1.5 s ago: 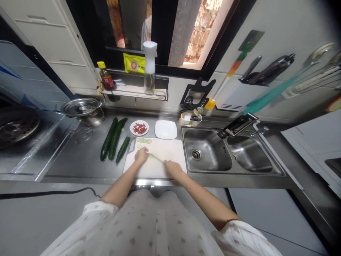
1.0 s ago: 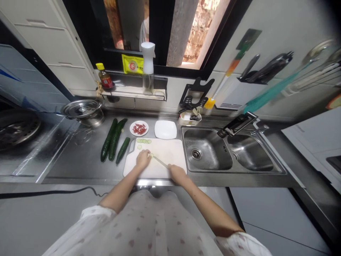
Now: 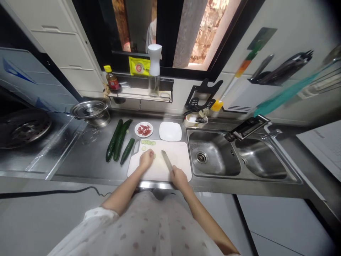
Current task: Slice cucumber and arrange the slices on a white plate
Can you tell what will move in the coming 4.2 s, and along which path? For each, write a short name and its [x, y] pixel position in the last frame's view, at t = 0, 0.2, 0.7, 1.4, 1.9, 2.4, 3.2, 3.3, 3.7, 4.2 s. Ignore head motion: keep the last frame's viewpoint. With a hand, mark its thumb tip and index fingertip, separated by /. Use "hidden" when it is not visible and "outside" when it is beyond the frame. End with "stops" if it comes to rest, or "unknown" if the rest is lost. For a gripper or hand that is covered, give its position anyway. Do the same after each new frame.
cucumber slice: [155, 156] [150, 152] [144, 149] hidden hidden [143, 149] stops
cucumber slice: hidden hidden hidden [153, 143] [156, 151] [155, 157] stops
left hand: [151, 155]/[153, 154] [147, 152]/[148, 151] [141, 150]/[142, 150] [153, 143]/[153, 142] [155, 151]/[155, 149] [152, 155]/[153, 154] stops
right hand: [173, 171]/[172, 171] [173, 171]/[172, 171] [174, 171]/[173, 171] [176, 171]/[174, 170] [177, 172]/[175, 172] [173, 175]/[171, 174] [173, 177]/[170, 175] [173, 178]/[169, 175] [172, 178]/[168, 174] [170, 174]/[167, 172]

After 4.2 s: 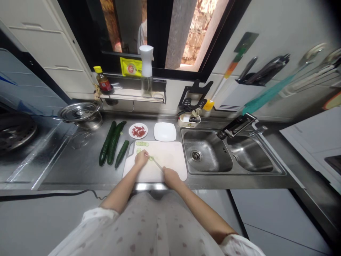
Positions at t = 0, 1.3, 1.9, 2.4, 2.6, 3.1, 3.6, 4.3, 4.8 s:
kitchen knife: [159, 166] [158, 165] [158, 165] [159, 164] [159, 164] [159, 164] [162, 167] [165, 161] [164, 160]
cucumber slice: [151, 158] [151, 158] [150, 158] [151, 158] [151, 158] [151, 158] [152, 158] [150, 157] [138, 154]
left hand: [148, 156]/[147, 155] [148, 156]/[147, 155] [148, 156]/[147, 155] [148, 156]/[147, 155] [149, 156]/[147, 155] [148, 156]/[147, 155] [149, 158]/[149, 155] [149, 157]/[148, 157] [136, 153]/[136, 154]
right hand: [166, 174]/[163, 172] [166, 174]/[163, 171] [166, 173]/[163, 171] [167, 173]/[163, 171] [167, 171]/[164, 169] [168, 170]/[165, 169] [170, 173]/[167, 172] [170, 168]/[168, 165] [169, 168]/[167, 165]

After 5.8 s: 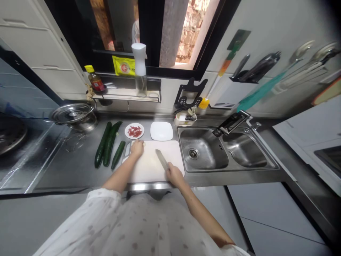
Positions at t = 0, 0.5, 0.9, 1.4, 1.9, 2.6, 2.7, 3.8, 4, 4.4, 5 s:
kitchen knife: [163, 161] [163, 162] [162, 163] [159, 166] [159, 166] [156, 164] stops
cucumber slice: [144, 144] [148, 151] [148, 156] stops
left hand: [142, 145]/[143, 144] [147, 151]/[146, 150] [147, 157]/[147, 155] stops
right hand: [169, 170]/[167, 166] [169, 171]/[167, 167] [169, 172]/[166, 168] [167, 175]/[164, 171] [167, 175]/[163, 171] [164, 172]/[161, 169] [164, 172]/[160, 169] stops

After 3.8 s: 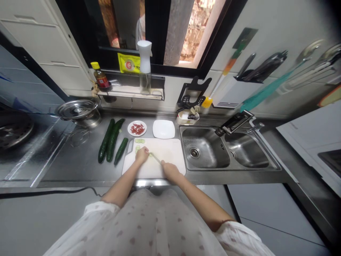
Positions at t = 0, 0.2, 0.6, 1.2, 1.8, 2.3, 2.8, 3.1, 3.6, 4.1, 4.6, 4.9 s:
cucumber slice: [151, 154] [151, 154] [151, 155] [151, 155] [151, 154] [151, 154] [152, 154] [152, 154] [149, 154] [138, 152] [138, 152] hidden
left hand: [148, 153]/[148, 151] [147, 153]/[148, 151] [147, 153]/[148, 151] [148, 153]/[148, 151] [148, 153]/[148, 151] [148, 155]/[149, 152] [149, 154]/[150, 153] [149, 153]/[150, 152] [148, 153]/[147, 154] [137, 152]/[136, 152] [137, 153]/[136, 152] [138, 147]/[138, 144]

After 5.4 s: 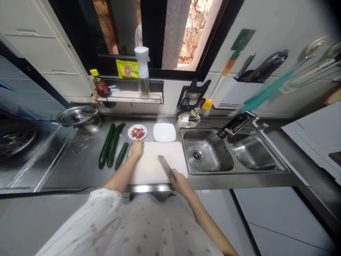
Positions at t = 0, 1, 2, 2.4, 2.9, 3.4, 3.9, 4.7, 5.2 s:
kitchen knife: [167, 168] [164, 167] [161, 165] [161, 165] [160, 164] [161, 164] [161, 163] stops
cucumber slice: [143, 144] [153, 158] stops
left hand: [142, 145]/[143, 144] [151, 158]/[151, 156] [148, 156]/[148, 155] stops
right hand: [173, 177]/[171, 175] [171, 176]/[168, 172] [170, 174]/[167, 171] [170, 173]/[166, 171] [167, 169]/[164, 168] [169, 172]/[166, 170] [168, 170]/[166, 168] [167, 169]/[165, 168] [166, 166]/[165, 165]

